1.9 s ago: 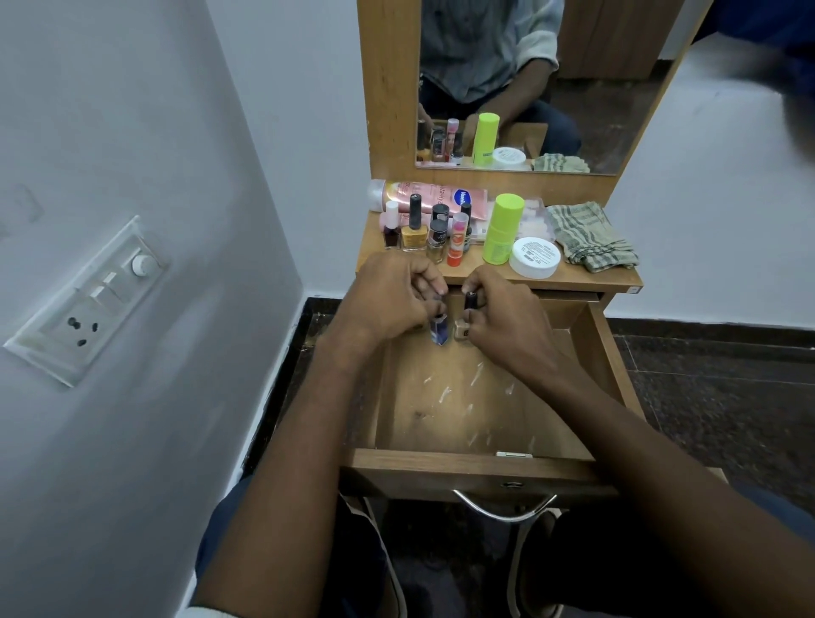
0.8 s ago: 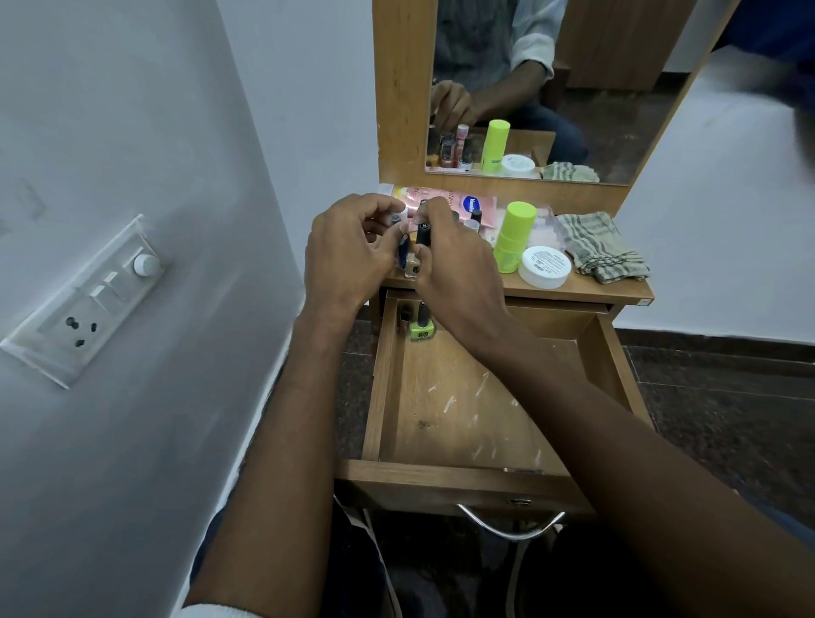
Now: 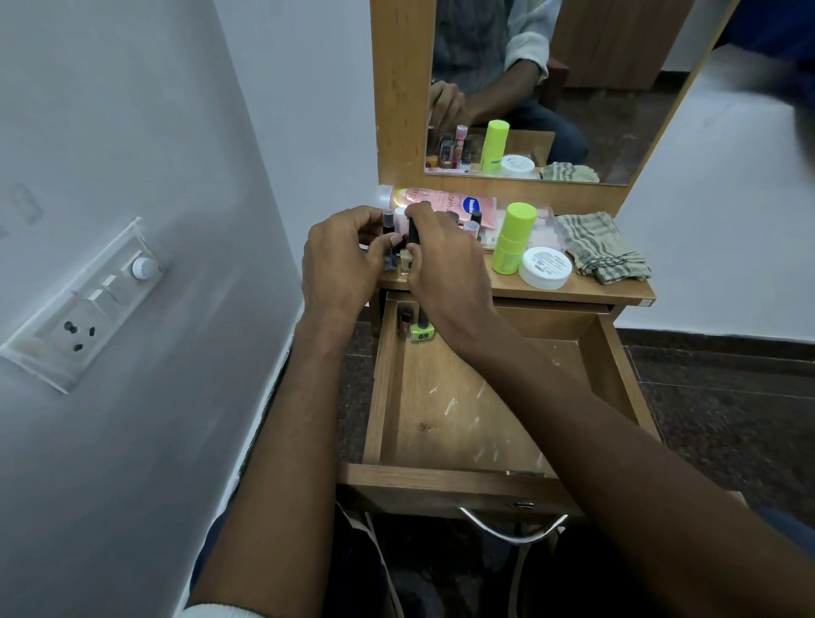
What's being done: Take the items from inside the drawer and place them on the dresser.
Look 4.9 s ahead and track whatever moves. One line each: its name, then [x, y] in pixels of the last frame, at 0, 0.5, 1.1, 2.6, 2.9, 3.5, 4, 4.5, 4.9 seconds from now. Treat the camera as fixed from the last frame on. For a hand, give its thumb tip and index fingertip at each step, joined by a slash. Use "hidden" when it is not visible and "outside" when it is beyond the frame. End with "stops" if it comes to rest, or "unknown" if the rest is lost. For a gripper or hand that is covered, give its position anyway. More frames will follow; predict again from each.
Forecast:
green nail polish bottle: [422, 327] [422, 327] [422, 327] [427, 325] [420, 310] [401, 291] [420, 292] [490, 295] [495, 288]
slim brown nail polish bottle: [405, 320] [405, 320] hidden [420, 303] [408, 288] [372, 237] [379, 238] stops
left hand: [395, 234]/[391, 219] [392, 267]/[383, 224] [390, 328]/[398, 319] [410, 325]/[412, 308] [405, 302]/[395, 297] [370, 244]/[365, 234] [375, 260]/[362, 227] [468, 322]/[463, 298] [486, 311]/[484, 301]
right hand: [416, 251]/[411, 212] [432, 256]/[427, 212] [448, 336]/[443, 305] [423, 311]/[422, 305] [411, 297]/[419, 276] [395, 276]/[398, 268] [412, 277]/[419, 269] [474, 283]/[498, 272] [490, 291]/[503, 272]

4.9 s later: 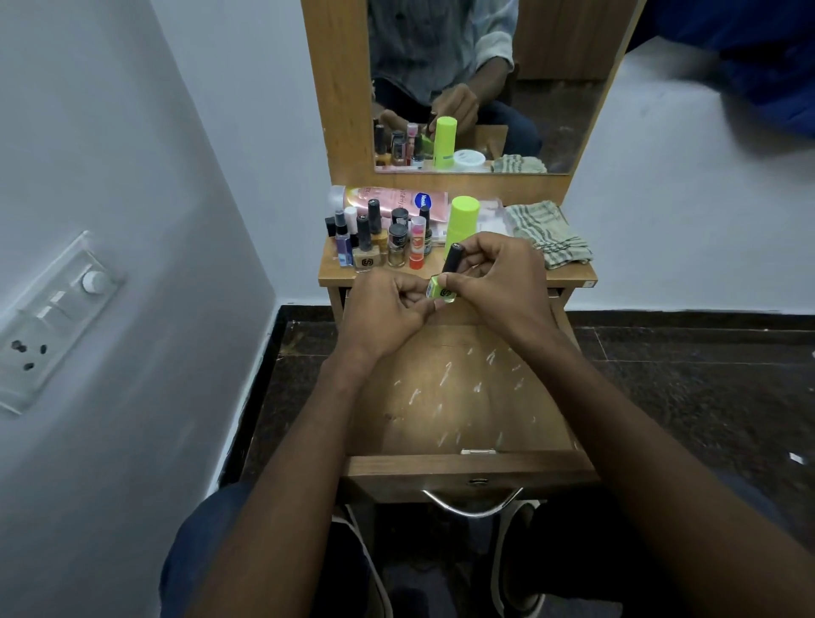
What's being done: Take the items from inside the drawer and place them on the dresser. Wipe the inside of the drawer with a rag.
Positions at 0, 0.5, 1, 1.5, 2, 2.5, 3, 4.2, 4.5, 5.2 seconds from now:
green nail polish bottle: [444, 279] [442, 257] [438, 248] stops
green checked rag: [548, 233] [548, 233] [548, 233] [548, 233] [536, 225] [539, 226] [577, 248] [480, 342] [418, 345] [383, 368]
left hand: [438, 302]/[437, 293] [419, 281]/[417, 276] [416, 283]/[416, 275] [427, 280]/[427, 272] [515, 236]/[519, 240] [512, 249]/[524, 236] [565, 253]/[564, 234] [410, 317]/[417, 318] [396, 307]/[402, 308] [365, 312]/[379, 305]
right hand: [438, 283]/[450, 263] [435, 254]/[446, 242] [445, 262]/[452, 243] [455, 282]/[455, 272] [538, 243]/[554, 232] [557, 259]/[559, 249] [576, 252]/[588, 256] [494, 342]/[503, 330] [462, 357]/[436, 335] [410, 361]/[397, 355]

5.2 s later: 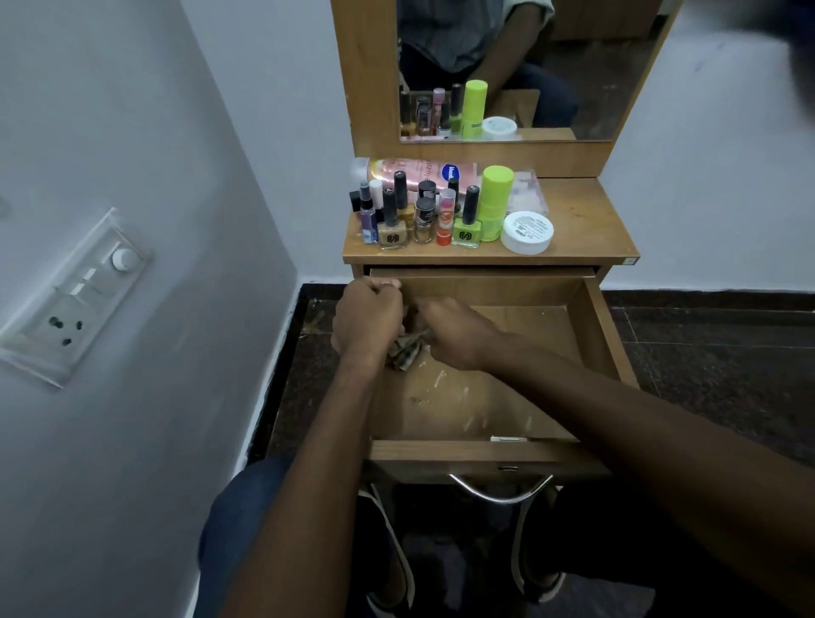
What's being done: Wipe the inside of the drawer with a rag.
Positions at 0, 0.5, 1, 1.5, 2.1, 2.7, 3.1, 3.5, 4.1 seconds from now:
green checked rag: [407, 348] [472, 324] [519, 320] [517, 323] [516, 346] [478, 355] [464, 369] [436, 353] [412, 362]
left hand: [391, 290]/[405, 283] [404, 295]/[404, 296] [431, 309]/[426, 313] [437, 311]/[428, 316] [441, 312]/[434, 316] [439, 306]/[435, 318] [433, 313]/[426, 335] [425, 292]/[420, 309] [405, 275]/[415, 293]
right hand: [436, 340]/[422, 334] [503, 316]/[496, 314] [553, 302]/[545, 307] [543, 321]/[529, 309] [542, 344]/[522, 336] [513, 361]/[486, 348] [493, 369]/[468, 360] [462, 347]/[438, 342] [439, 359]/[416, 358]

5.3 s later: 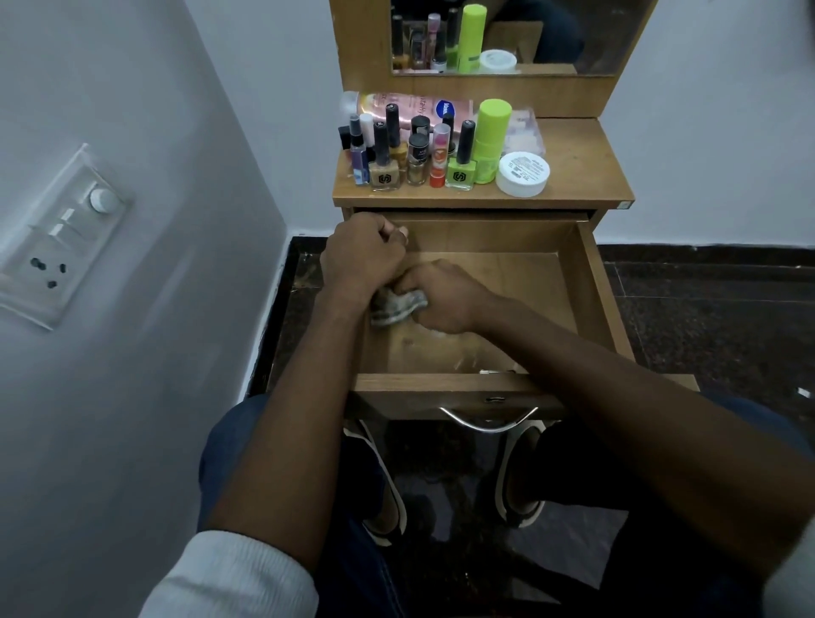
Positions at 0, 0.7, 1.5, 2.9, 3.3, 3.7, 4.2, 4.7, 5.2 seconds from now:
green checked rag: [399, 306] [444, 318] [503, 311] [488, 354] [450, 355] [394, 357] [398, 355] [528, 356] [513, 252]
left hand: [402, 225]/[402, 241] [422, 252]/[403, 264] [485, 259]/[466, 264] [443, 254]/[428, 265] [411, 231]/[406, 250] [388, 218]/[394, 241] [392, 223]/[389, 244] [410, 241]/[396, 254] [411, 229]/[398, 247]
right hand: [414, 320]/[401, 313] [468, 330]/[452, 327] [527, 307]/[512, 302] [503, 352]/[486, 357] [471, 357]/[455, 363] [419, 351]/[393, 354] [417, 354]/[392, 357] [567, 348]/[554, 341] [531, 246]/[533, 250]

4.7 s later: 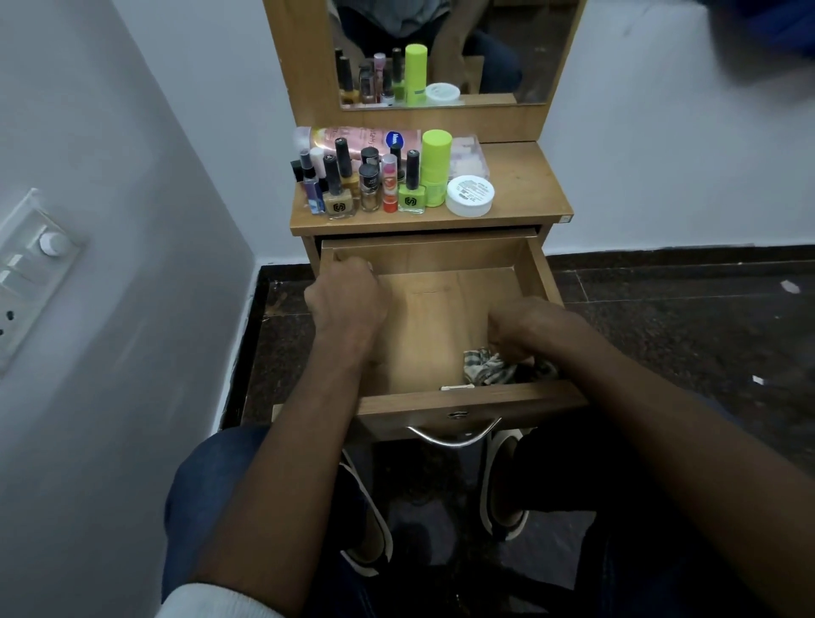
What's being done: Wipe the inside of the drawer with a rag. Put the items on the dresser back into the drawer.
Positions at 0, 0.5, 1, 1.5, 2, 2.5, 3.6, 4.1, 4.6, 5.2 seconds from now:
beige nail polish bottle: [337, 194] [337, 194] [337, 194] [337, 194] [337, 194] [337, 194] [337, 194] [337, 194] [337, 194] [332, 170]
green checked rag: [490, 367] [469, 268] [454, 293] [435, 321] [432, 337] [443, 285] [525, 158] [520, 164] stops
left hand: [369, 264]/[358, 277] [368, 252]/[358, 271] [361, 239]/[369, 256] [399, 243]/[395, 259] [410, 294]/[395, 284] [417, 256]/[415, 238] [504, 177]/[517, 176] [476, 217]/[478, 218] [393, 221]/[393, 215] [292, 184]/[290, 149]
right hand: [527, 356]/[514, 350] [486, 262]/[489, 265] [380, 324]/[366, 300] [442, 325]/[429, 318] [427, 328]/[420, 319] [460, 292]/[462, 286] [527, 204]/[512, 194] [492, 194]/[498, 204] [418, 211]/[427, 194] [316, 160]/[322, 141]

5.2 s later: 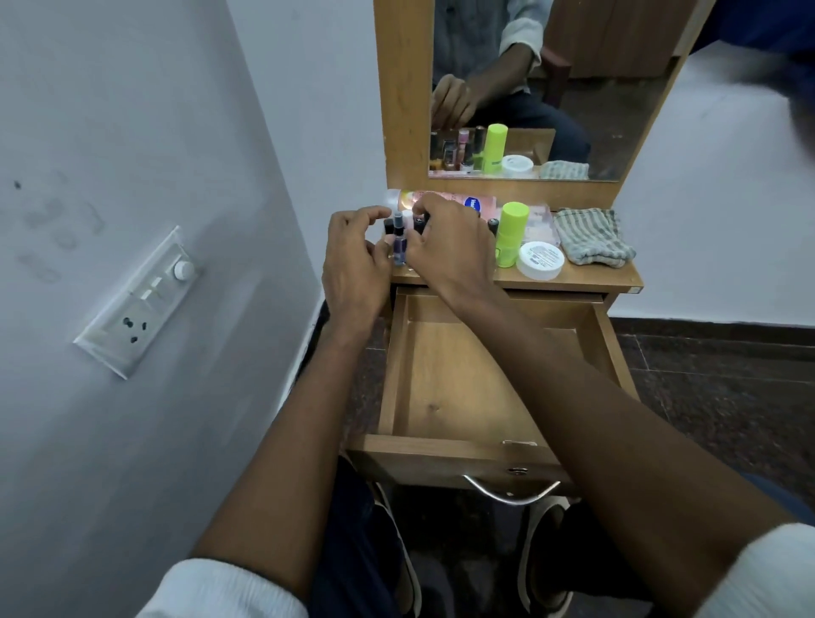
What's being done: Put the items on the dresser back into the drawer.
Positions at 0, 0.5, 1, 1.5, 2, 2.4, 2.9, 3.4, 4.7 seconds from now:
small blue bottle with dark cap: [399, 243] [402, 244] [426, 293] [430, 330] [433, 341] [462, 335] [454, 322] [438, 316] [442, 315]
beige nail polish bottle: [418, 229] [418, 247] [451, 328] [450, 336] [442, 327] [439, 330] [434, 320] [420, 314] [422, 313]
left hand: [384, 240]/[387, 212] [404, 227]/[400, 219] [417, 273]/[422, 261] [425, 312]/[438, 307] [427, 324]/[438, 316] [424, 323]/[435, 307] [406, 319]/[418, 305] [406, 319]/[412, 307] [413, 317]/[418, 309]
right hand: [409, 223]/[416, 208] [414, 236]/[418, 229] [445, 318]/[451, 313] [452, 337]/[447, 328] [451, 348]/[453, 314] [453, 353]/[459, 327] [441, 341]/[442, 333] [430, 330]/[438, 322] [443, 333]/[446, 322]

